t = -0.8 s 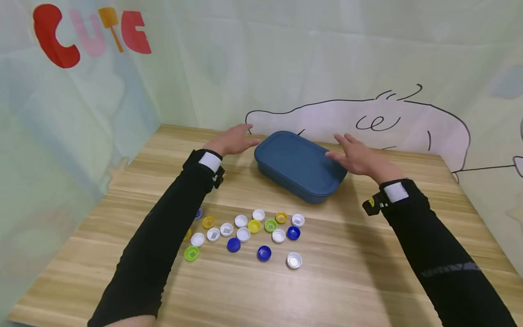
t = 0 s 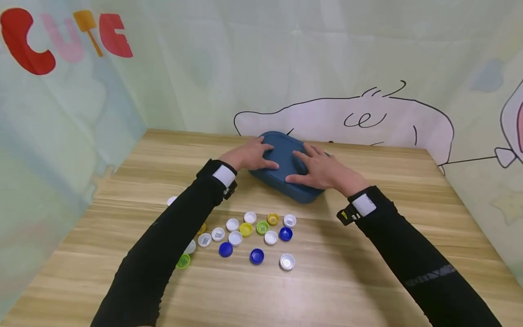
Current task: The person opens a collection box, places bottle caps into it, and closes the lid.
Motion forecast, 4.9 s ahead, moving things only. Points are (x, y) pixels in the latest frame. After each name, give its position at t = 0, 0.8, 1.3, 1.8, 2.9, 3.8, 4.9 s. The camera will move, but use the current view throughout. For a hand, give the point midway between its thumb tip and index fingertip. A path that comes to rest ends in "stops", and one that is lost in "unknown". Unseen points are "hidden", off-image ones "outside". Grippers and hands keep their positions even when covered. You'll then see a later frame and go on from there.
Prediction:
dark blue plastic box: (285, 176) (283, 178) (277, 180) (271, 183) stops
dark blue box lid: (287, 163) (286, 163) (278, 166) (272, 170) stops
left hand: (281, 156) (273, 161) (265, 166) (262, 171) (262, 174) (263, 189) (267, 189)

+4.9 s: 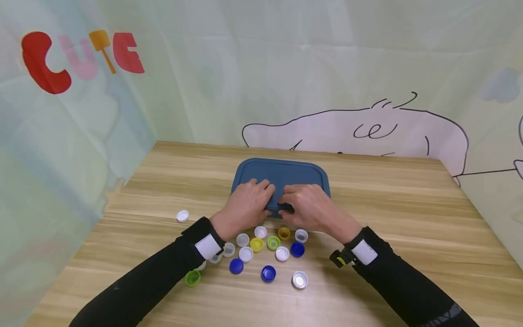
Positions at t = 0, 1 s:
left hand: (277, 203) (272, 188)
right hand: (286, 209) (290, 193)

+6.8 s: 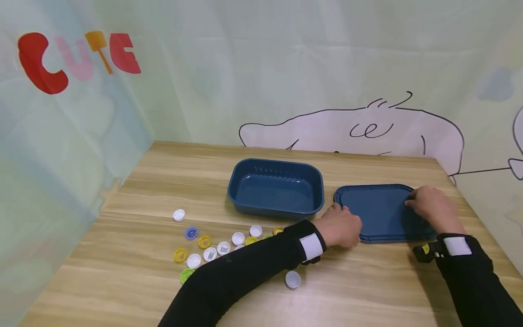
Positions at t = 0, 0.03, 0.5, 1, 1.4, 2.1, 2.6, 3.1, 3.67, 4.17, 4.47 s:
white bottle cap: (293, 280) (293, 280) (293, 280) (293, 280) (293, 280) (293, 280) (295, 278) (299, 261) (308, 188) (309, 164) (307, 170)
left hand: (363, 237) (363, 237) (372, 245) (337, 211) (309, 235) (297, 278) (296, 281) (302, 262) (314, 192) (315, 165) (304, 170)

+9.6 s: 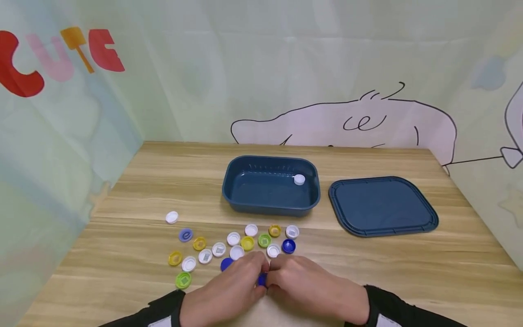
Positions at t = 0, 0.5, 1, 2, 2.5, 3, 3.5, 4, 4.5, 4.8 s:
blue bottle cap: (261, 280) (270, 249) (287, 181) (295, 186) (298, 188) stops
left hand: (274, 281) (280, 249) (296, 185) (305, 176) (298, 180) (300, 182) (299, 184) (298, 182) (302, 186) (299, 206)
right hand: (274, 286) (280, 259) (298, 193) (309, 175) (307, 185) (309, 185) (308, 185) (305, 183) (302, 191) (302, 210)

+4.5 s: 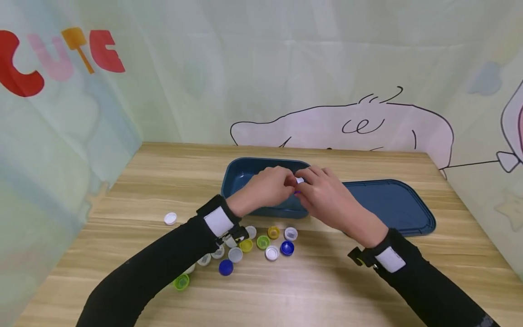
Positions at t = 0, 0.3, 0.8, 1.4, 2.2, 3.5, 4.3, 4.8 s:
blue bottle cap: (287, 248) (287, 248) (287, 248) (287, 249) (292, 261) (308, 241) (303, 212) (301, 200)
left hand: (301, 189) (298, 208) (291, 241) (289, 248) (293, 260) (312, 240) (308, 188) (304, 199)
right hand: (301, 193) (301, 212) (298, 245) (297, 253) (301, 260) (316, 242) (309, 190) (309, 199)

